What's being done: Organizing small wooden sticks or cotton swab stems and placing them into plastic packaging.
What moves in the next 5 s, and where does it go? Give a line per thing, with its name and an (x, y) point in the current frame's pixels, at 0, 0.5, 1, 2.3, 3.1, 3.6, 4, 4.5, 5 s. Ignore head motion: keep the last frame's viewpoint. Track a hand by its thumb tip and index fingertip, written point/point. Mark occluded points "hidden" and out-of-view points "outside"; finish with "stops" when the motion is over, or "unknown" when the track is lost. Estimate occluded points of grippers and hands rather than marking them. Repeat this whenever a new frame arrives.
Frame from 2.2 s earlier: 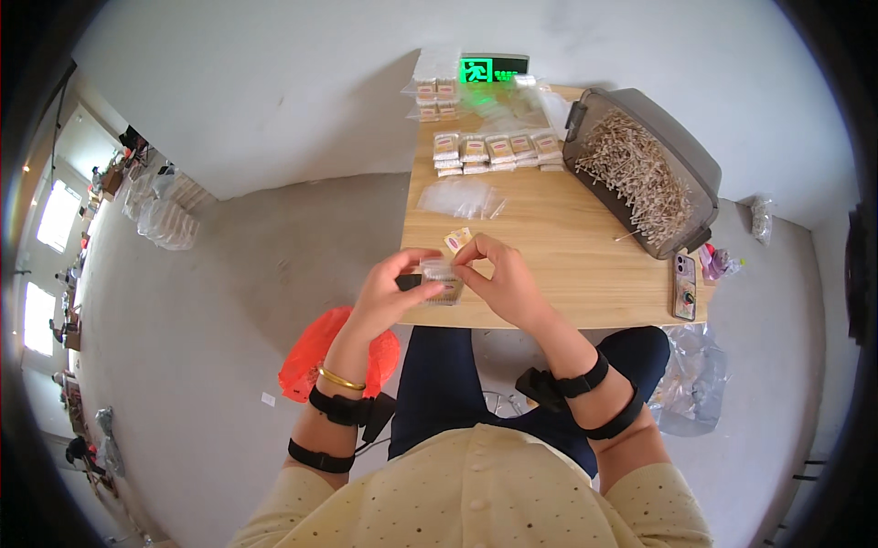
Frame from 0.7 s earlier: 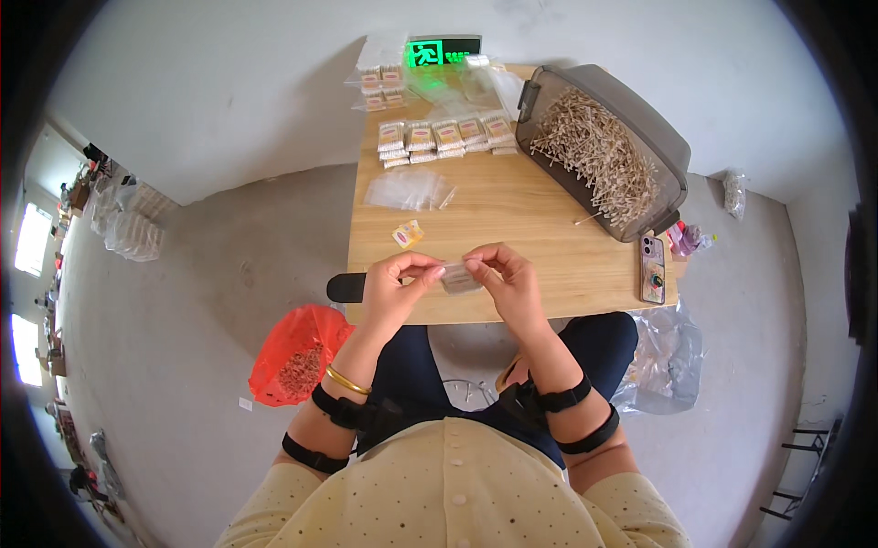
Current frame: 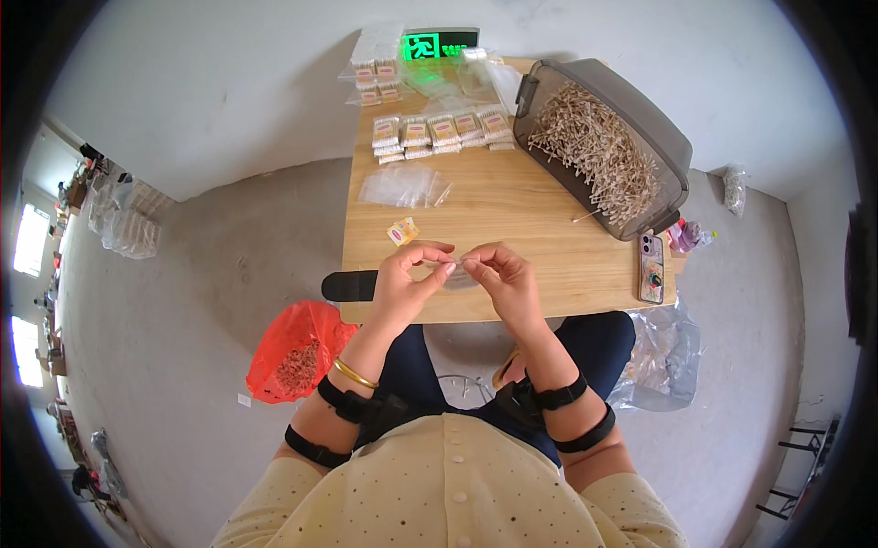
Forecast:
labelled packet of cotton swabs: (460, 275) (460, 271) (461, 282) (459, 277) (466, 286) (470, 277) (471, 253) (477, 280) (487, 263)
left hand: (452, 267)/(450, 261) (450, 265)/(444, 261) (453, 274)/(439, 278) (473, 289)/(469, 273) (484, 301)/(479, 288) (476, 304)/(473, 284) (448, 262)/(449, 249) (477, 291)/(485, 263) (468, 262)/(478, 255)
right hand: (467, 263)/(466, 264) (468, 264)/(474, 259) (469, 274)/(479, 278) (486, 270)/(482, 274) (495, 283)/(494, 276) (498, 262)/(500, 259) (504, 252)/(503, 257) (492, 280)/(485, 272) (514, 233)/(508, 256)

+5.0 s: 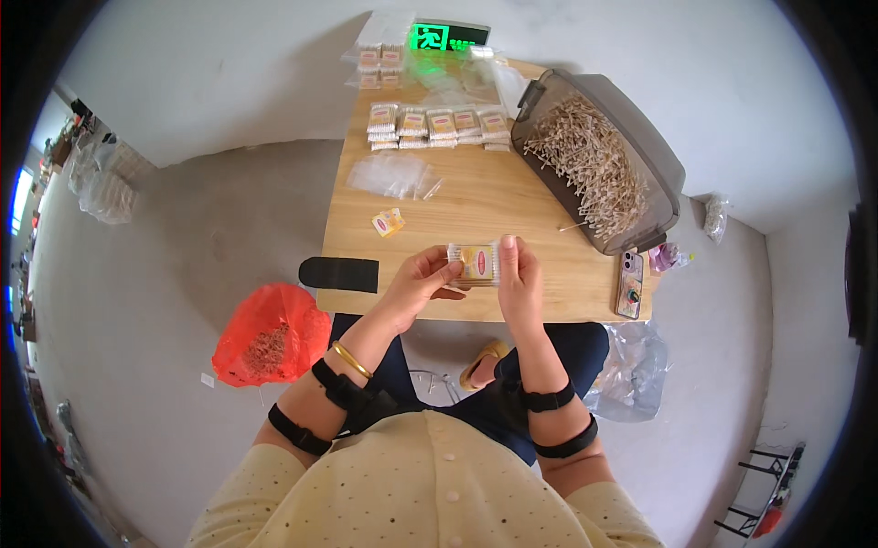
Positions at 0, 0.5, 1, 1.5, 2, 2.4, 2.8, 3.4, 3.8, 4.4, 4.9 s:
labelled packet of cotton swabs: (475, 263) (486, 261) (477, 259) (440, 249) (451, 277) (435, 263) (379, 127) (377, 120) (387, 113) stops
empty clear plastic bag: hidden hidden hidden hidden hidden hidden hidden hidden hidden (433, 184) (411, 241)
left hand: (457, 261)/(466, 254) (404, 273)/(414, 276) (417, 256)/(424, 257) (437, 262)/(426, 210) (434, 289)/(437, 263) (431, 285)/(426, 276) (379, 141)/(378, 145) (366, 121)/(352, 125) (388, 151)/(374, 150) (409, 190)/(399, 192) (379, 238)/(368, 238)
right hand: (507, 237)/(497, 259) (489, 240)/(500, 254) (492, 229)/(493, 247) (457, 267)/(454, 255) (442, 291)/(434, 273) (461, 245)/(456, 242) (479, 261)/(481, 248) (480, 269)/(483, 254) (484, 269)/(487, 255) (482, 263)/(487, 254) (432, 253)/(427, 257)

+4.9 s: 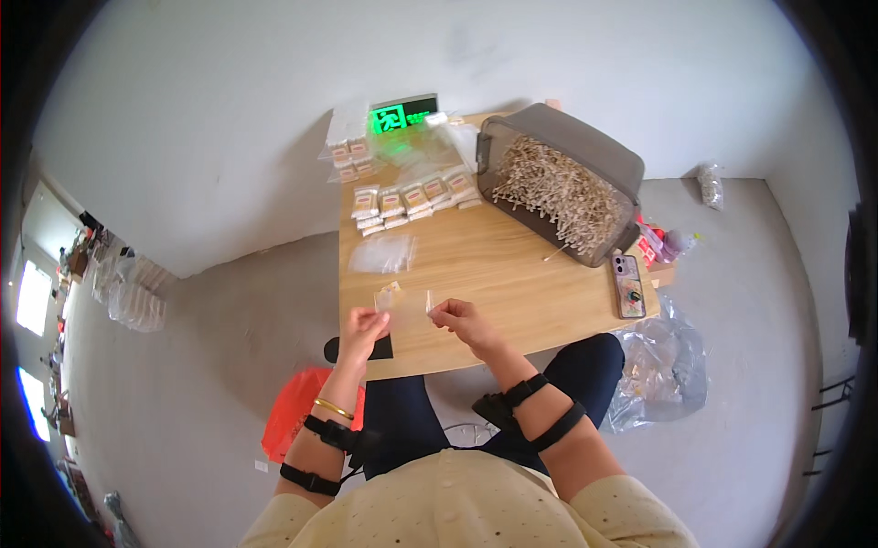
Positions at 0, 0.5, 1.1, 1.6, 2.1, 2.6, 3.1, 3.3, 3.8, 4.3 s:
empty clear plastic bag: (407, 307) (398, 328) (398, 350) (392, 352) (332, 361) (318, 358) (334, 352) (345, 350) (336, 351) (336, 351)
left hand: (384, 311)/(376, 312) (400, 338)/(396, 346) (398, 359)/(382, 340) (411, 373)/(397, 328) (348, 372)/(334, 348) (330, 372)/(323, 346) (344, 368)/(341, 336) (352, 367)/(348, 332) (409, 344)/(396, 309) (444, 350)/(436, 315)
right hand: (431, 313)/(429, 317) (400, 350)/(412, 347) (411, 337)/(418, 337) (405, 353)/(407, 353) (411, 348)/(415, 354) (433, 348)/(436, 355) (437, 347)/(440, 355) (436, 347)/(440, 355) (430, 354)/(431, 358) (570, 205)/(593, 181)

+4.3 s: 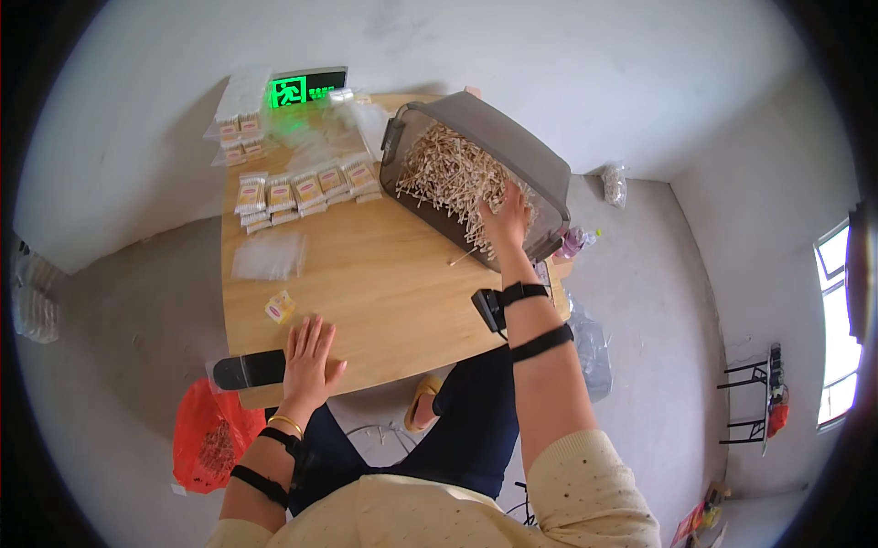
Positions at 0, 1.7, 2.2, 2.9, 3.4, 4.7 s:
handful of loose cotton swabs: hidden (379, 268) (375, 270) (392, 264) (403, 260) (405, 261)
left hand: (343, 364)/(330, 325) (346, 337)/(310, 293) (332, 307)/(327, 280) (345, 298)/(343, 292) (340, 332)/(342, 326) (370, 353)/(353, 314)
right hand: (479, 204)/(508, 180) (417, 316)/(423, 297) (361, 304)/(358, 277) (383, 297)/(377, 282) (398, 283)/(397, 278) (383, 298)/(378, 289)

